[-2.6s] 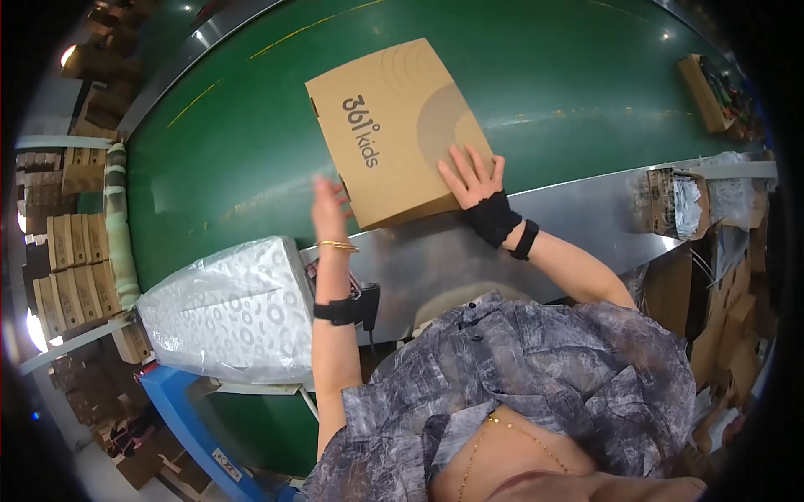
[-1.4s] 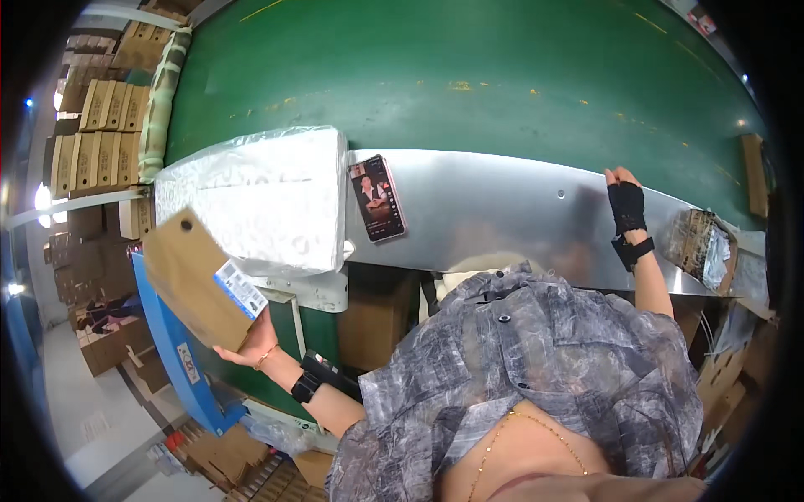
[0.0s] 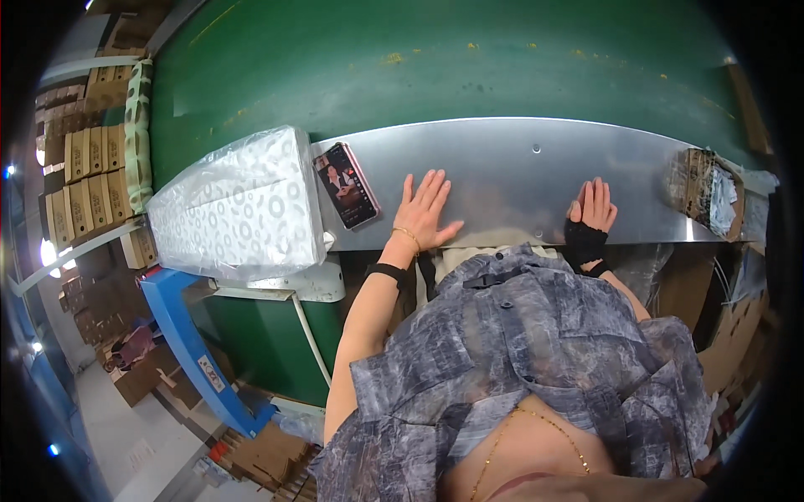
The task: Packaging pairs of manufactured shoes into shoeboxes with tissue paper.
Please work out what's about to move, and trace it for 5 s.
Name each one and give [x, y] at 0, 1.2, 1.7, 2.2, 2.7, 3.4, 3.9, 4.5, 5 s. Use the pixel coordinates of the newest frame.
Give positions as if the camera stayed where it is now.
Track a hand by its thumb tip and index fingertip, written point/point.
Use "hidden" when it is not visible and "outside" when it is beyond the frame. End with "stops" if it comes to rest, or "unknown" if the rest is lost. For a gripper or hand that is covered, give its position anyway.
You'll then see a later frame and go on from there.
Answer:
left hand: [458, 225]/[447, 184] [454, 206]/[453, 179] unknown

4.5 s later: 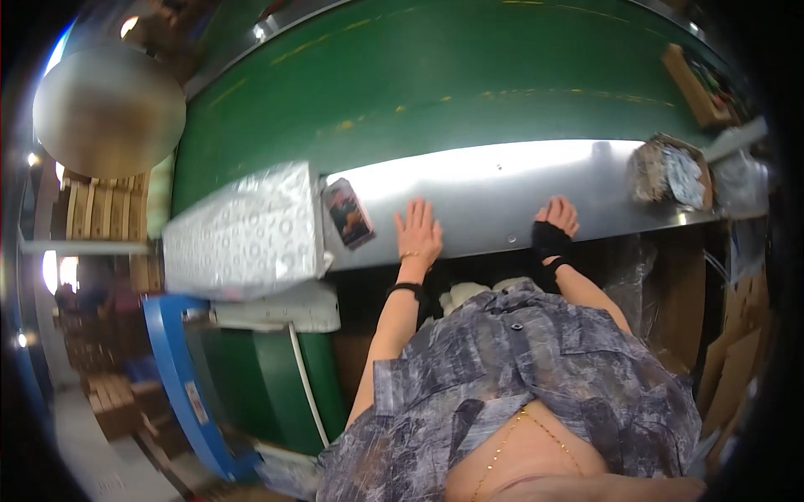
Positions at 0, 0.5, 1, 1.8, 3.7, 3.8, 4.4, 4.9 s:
left hand: [436, 225]/[427, 204] [439, 233]/[430, 213] [446, 234]/[434, 213] [446, 238]/[427, 215] [430, 234]/[410, 210] stops
right hand: [547, 211]/[555, 200] [549, 216]/[558, 203] [563, 214]/[566, 205] [554, 215]/[556, 205] [577, 204]/[593, 199] stops

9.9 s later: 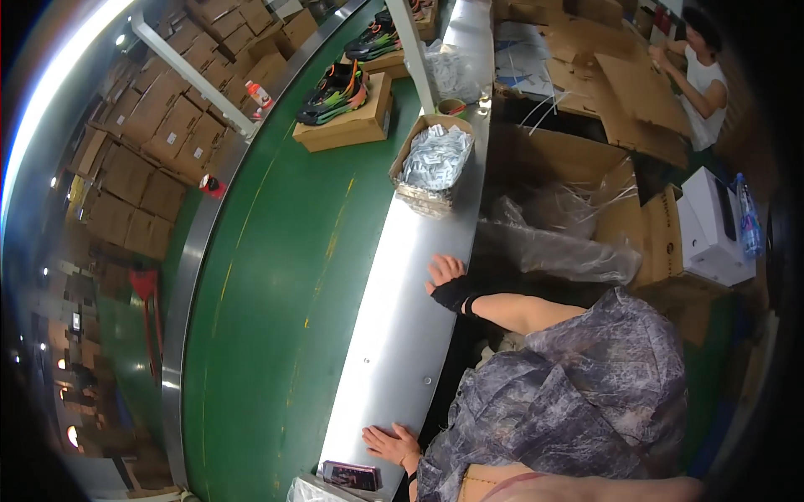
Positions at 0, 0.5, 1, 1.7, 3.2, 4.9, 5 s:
pair of black, green and orange sneakers: [334, 97] [334, 97] [334, 97] [334, 97] [334, 97] [174, 360] [183, 351]
small white desiccant packet: hidden hidden hidden hidden [409, 187] [354, 455] [354, 455]
left hand: [395, 426]/[371, 428] [392, 432]/[368, 435] [395, 434]/[371, 438] [391, 430]/[372, 441] [388, 244]/[374, 237] [351, 452]/[351, 446] [350, 453]/[351, 447]
right hand: [430, 283]/[431, 265] [427, 290]/[427, 272] [423, 217]/[416, 208] [442, 174]/[430, 164] [416, 175]/[423, 180] [229, 300]/[229, 276] [234, 299]/[236, 273]

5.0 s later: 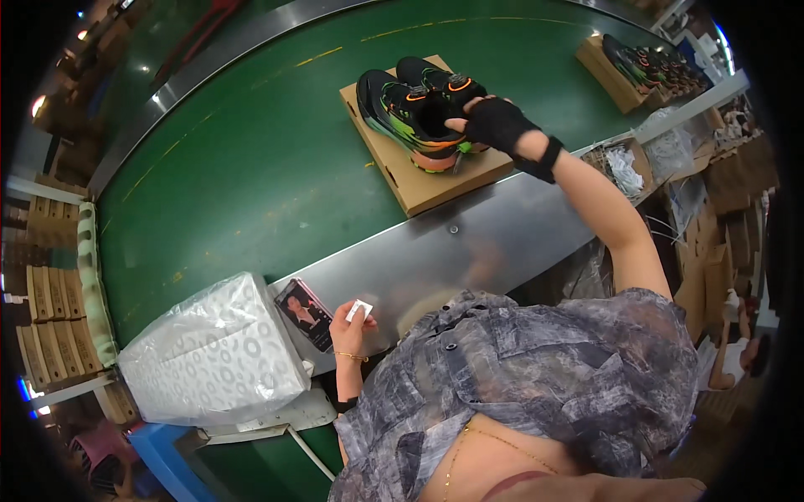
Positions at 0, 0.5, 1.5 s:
pair of black, green and orange sneakers: [421, 112] [416, 109] [508, 253]
small white desiccant packet: [359, 310] [352, 315] [356, 177]
left hand: [362, 306]/[360, 301] [352, 309]/[351, 306] [351, 161]/[353, 164]
right hand: [456, 124]/[469, 111] [445, 102]/[459, 97] [474, 273]/[479, 284]

